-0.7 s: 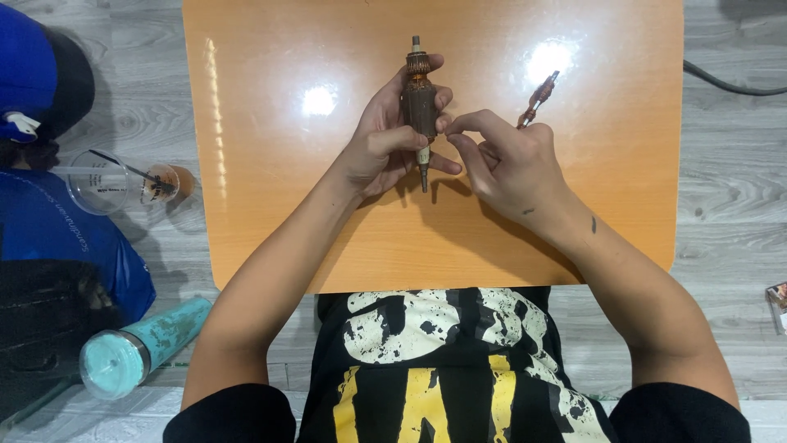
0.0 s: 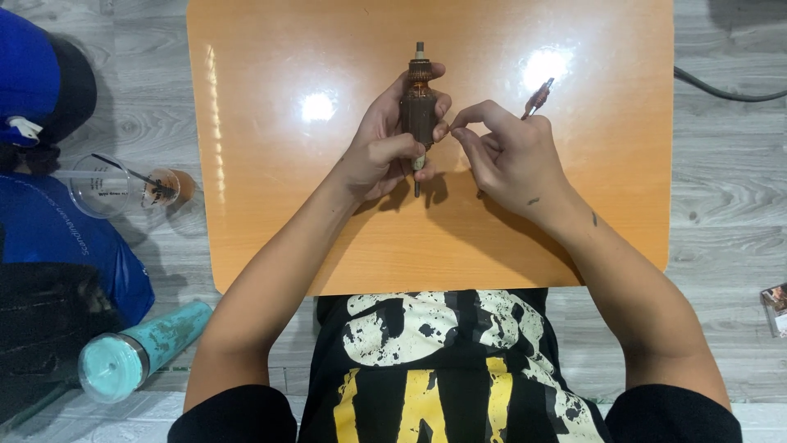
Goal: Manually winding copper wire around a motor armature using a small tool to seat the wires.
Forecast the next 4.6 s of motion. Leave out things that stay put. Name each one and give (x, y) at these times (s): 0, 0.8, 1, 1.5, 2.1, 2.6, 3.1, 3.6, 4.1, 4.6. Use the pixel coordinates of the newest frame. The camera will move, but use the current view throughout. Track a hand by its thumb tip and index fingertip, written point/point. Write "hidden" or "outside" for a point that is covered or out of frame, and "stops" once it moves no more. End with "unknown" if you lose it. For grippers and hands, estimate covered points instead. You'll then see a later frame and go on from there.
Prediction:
motor armature with copper windings: (419, 117) (415, 111) (416, 112) (417, 114) (413, 110) (391, 91) (298, 52) (155, 63) (110, 64) (145, 89)
thin rod wound with copper wire: (521, 123) (521, 123) (521, 123) (521, 123) (521, 123) (522, 140) (545, 109) (576, 80) (619, 59) (636, 40)
left hand: (418, 151)/(438, 64) (407, 144)/(434, 61) (405, 145)/(435, 61) (411, 150)/(440, 64) (418, 146)/(438, 63) (399, 126)/(412, 41) (310, 91)/outside (184, 95)/(151, 1) (143, 98)/(104, 5) (175, 126)/(150, 33)
right hand: (462, 133)/(461, 131) (457, 140)/(462, 141) (457, 141)/(461, 142) (462, 139)/(464, 140) (464, 130)/(467, 130) (519, 175)/(485, 145) (533, 125)/(522, 111) (553, 84)/(535, 76) (605, 66)/(594, 52) (607, 43)/(608, 34)

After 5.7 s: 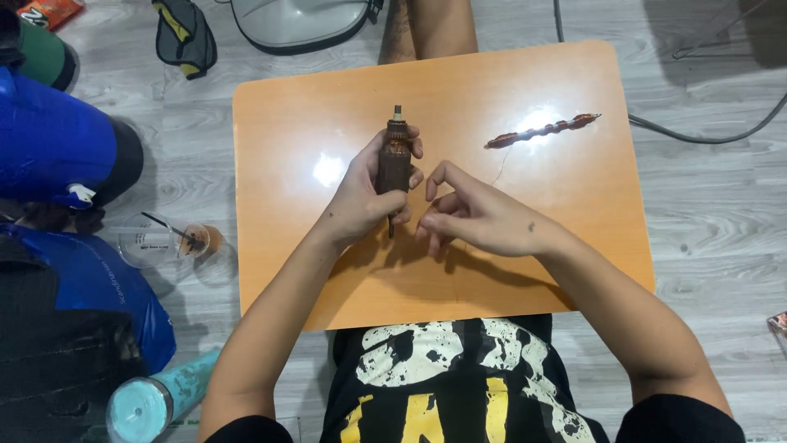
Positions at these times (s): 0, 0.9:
left hand: (400, 202)/(418, 129) (396, 211)/(414, 147)
right hand: (429, 216)/(424, 198) (432, 167)/(427, 163)

